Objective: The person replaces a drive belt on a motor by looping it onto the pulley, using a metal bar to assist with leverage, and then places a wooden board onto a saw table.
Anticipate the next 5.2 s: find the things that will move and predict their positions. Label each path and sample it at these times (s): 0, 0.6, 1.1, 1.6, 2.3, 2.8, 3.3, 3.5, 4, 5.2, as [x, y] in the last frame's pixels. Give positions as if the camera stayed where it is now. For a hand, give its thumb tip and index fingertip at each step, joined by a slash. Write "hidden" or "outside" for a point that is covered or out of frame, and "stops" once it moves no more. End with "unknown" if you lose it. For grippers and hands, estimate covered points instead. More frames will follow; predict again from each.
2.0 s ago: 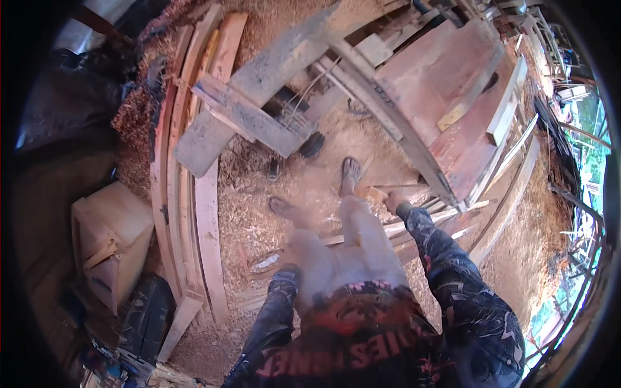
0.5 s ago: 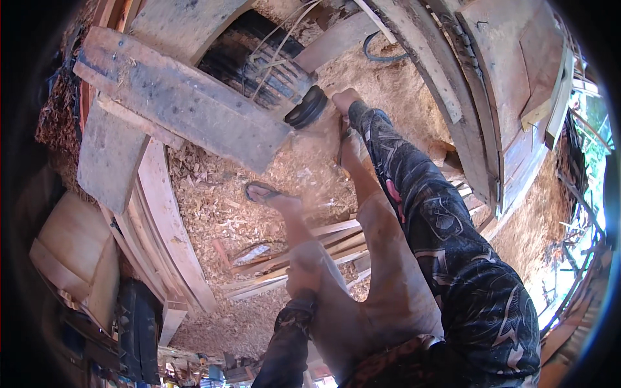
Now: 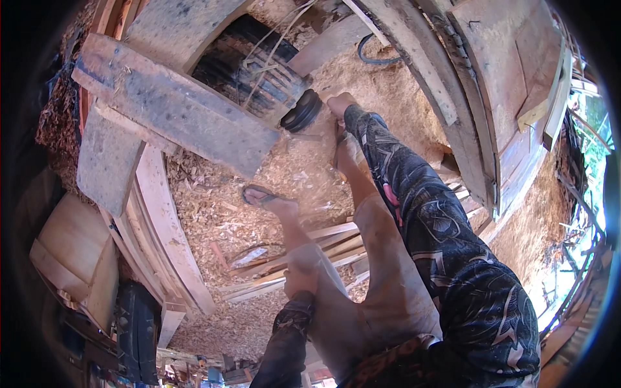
short wooden stick: [323, 97] [328, 95] [325, 97] [331, 96] [334, 94] [333, 93] [332, 93] [335, 93] [336, 91] [331, 89]

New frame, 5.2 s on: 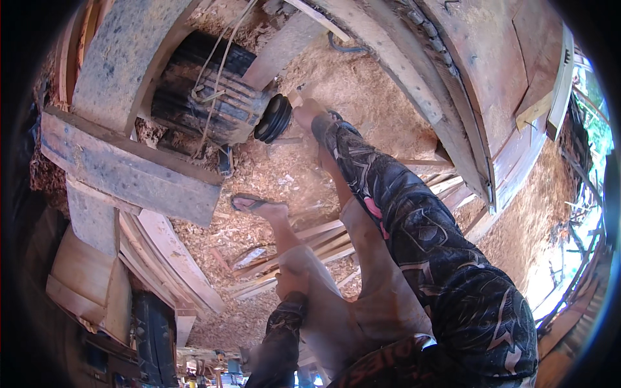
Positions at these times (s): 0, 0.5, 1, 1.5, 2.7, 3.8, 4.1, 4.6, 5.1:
black rubber drive belt: [343, 48] [343, 48] [344, 50] [352, 85] [348, 83] [450, 2] outside outside outside
short wooden stick: [295, 98] [321, 80] stops
left hand: [308, 269]/[284, 268] [313, 266]/[289, 267] [313, 266]/[290, 267] [297, 272]/[277, 269] [337, 129]/[321, 130] [283, 152]/[274, 153] [317, 124]/[310, 134] [357, 120]/[348, 111] [352, 130]/[343, 120]
right hand: [296, 107]/[300, 110] [334, 63]/[353, 54] [318, 47]/[340, 42] [326, 102]/[322, 111] [379, 208]/[369, 195] [480, 11]/[465, 13] outside unknown

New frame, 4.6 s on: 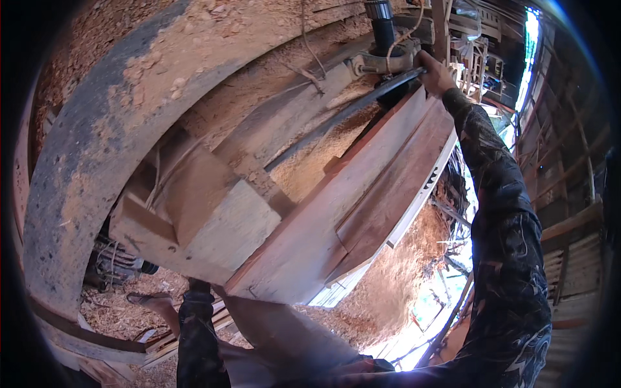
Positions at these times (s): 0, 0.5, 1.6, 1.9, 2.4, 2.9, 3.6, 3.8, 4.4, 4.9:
black rubber drive belt: [325, 126] [331, 132] [328, 136] [321, 134] [316, 148] [302, 153] [194, 268] [186, 266] [184, 245] [179, 242]
left hand: [211, 259]/[204, 249] [208, 268]/[201, 259] [203, 275]/[195, 266] [210, 273]/[202, 265] [210, 284]/[201, 277] [182, 309]/[177, 307] [172, 318]/[168, 317] [166, 315]/[162, 311] [158, 276]/[154, 274] [152, 269]/[148, 268]
right hand: [419, 72]/[415, 62] [422, 71]/[419, 64] [413, 63]/[419, 70] [415, 78]/[410, 75] [416, 76]/[411, 76] [402, 102]/[408, 88] [268, 346]/[266, 340] [220, 329]/[216, 321] [180, 260]/[188, 245] [175, 254]/[183, 242]

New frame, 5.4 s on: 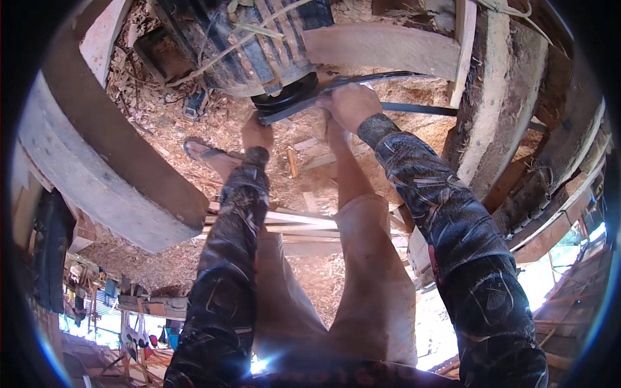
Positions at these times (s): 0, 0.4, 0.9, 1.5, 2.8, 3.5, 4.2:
black rubber drive belt: [335, 89] [371, 114] [351, 114] [362, 93] [349, 115] [341, 115] [356, 140]
left hand: [267, 116]/[265, 112] [268, 116]/[269, 112] [261, 108]/[264, 108] [243, 106]/[247, 110] [247, 99]/[257, 95] [267, 110]/[253, 103] [234, 92]/[246, 85]
right hand: [321, 106]/[339, 105] [304, 112]/[325, 111] [350, 116]/[381, 116] [321, 108]/[345, 106] [343, 112]/[375, 116] [330, 111]/[362, 116] [273, 129]/[296, 132]

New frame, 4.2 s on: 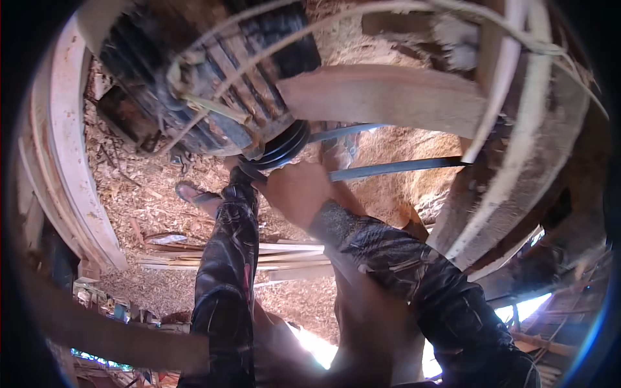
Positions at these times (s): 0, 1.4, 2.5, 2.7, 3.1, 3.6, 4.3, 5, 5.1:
black rubber drive belt: [354, 173] [399, 163] [345, 157] [374, 140] [375, 141] [357, 157] [347, 146] [375, 136] [374, 138]
left hand: [219, 128]/[232, 117] [270, 168]/[256, 154] [242, 162]/[247, 162] [243, 149]/[247, 148] [239, 156]/[248, 149] [238, 154]/[256, 139] [233, 142]/[233, 142] [235, 146]/[228, 147] [237, 146]/[229, 145]
right hand: [262, 181]/[288, 179] [311, 168]/[317, 168] [327, 173]/[332, 166] [310, 161]/[318, 154] [310, 150]/[322, 143] [283, 162]/[298, 150] [318, 155]/[354, 153] [317, 149]/[334, 147] [316, 156]/[331, 150]

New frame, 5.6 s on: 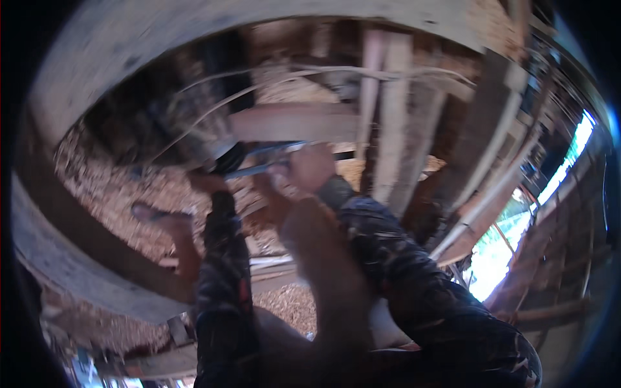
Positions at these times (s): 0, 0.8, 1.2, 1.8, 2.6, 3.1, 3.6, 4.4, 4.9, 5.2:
black rubber drive belt: [281, 164] [259, 167] [252, 171] [256, 167] [267, 168] [269, 168] [278, 162] [261, 164] [263, 170] [261, 165]
left hand: [191, 165]/[195, 161] [178, 165]/[186, 155] [179, 161]/[187, 152] [183, 165]/[189, 160] [171, 165]/[179, 154] [171, 175]/[183, 167] [191, 268]/[194, 260] [222, 171]/[188, 173] [225, 177]/[190, 175] [213, 174]/[188, 173]
right hand: [273, 171]/[296, 167] [248, 176]/[276, 173] [242, 179]/[268, 171] [244, 174]/[263, 168] [285, 161]/[318, 158] [264, 178]/[283, 164] [300, 160]/[326, 153] [274, 167]/[306, 161] [278, 174]/[309, 170] [270, 166]/[305, 163]

